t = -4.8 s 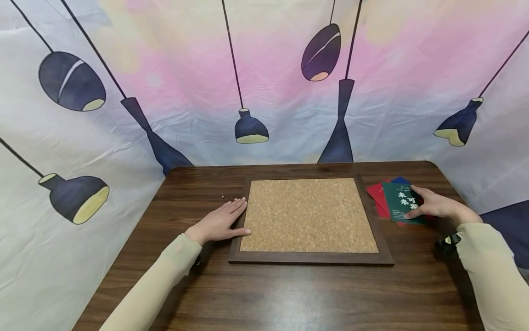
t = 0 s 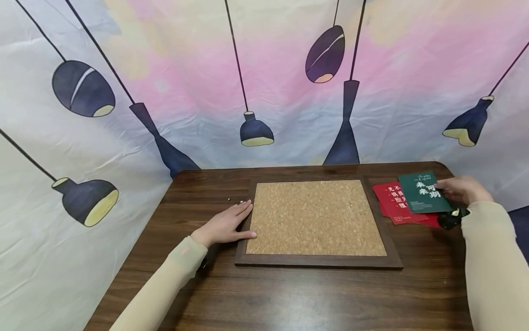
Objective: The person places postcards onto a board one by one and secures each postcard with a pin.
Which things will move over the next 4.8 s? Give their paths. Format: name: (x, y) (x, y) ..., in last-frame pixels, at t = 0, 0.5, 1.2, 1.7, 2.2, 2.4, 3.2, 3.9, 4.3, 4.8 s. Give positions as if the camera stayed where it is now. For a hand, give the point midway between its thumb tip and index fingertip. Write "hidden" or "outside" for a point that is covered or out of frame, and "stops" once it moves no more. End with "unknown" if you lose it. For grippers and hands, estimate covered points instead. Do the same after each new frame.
green postcard with white lettering: hidden hidden (358, 165) (320, 170) (301, 178) (298, 181) (279, 193) (273, 196) stops

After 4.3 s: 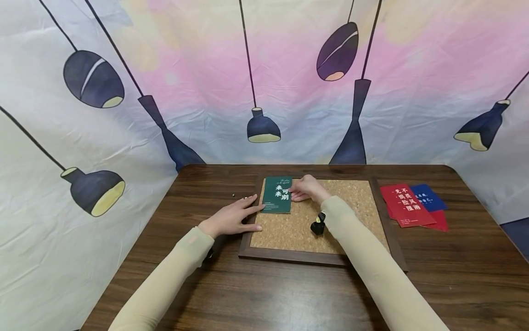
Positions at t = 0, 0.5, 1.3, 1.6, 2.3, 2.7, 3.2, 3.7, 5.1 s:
right hand: (283, 191) (282, 191) (282, 191) (285, 189) (275, 202) (274, 209) (274, 214) (274, 216) (279, 202)

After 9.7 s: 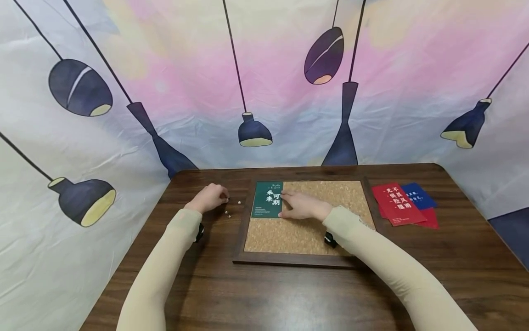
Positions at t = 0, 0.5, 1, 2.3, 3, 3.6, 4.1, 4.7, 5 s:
small push pin: (227, 200) (227, 198) (232, 190) (273, 179) (279, 182) stops
left hand: (221, 201) (221, 200) (228, 192) (269, 179) (275, 181) stops

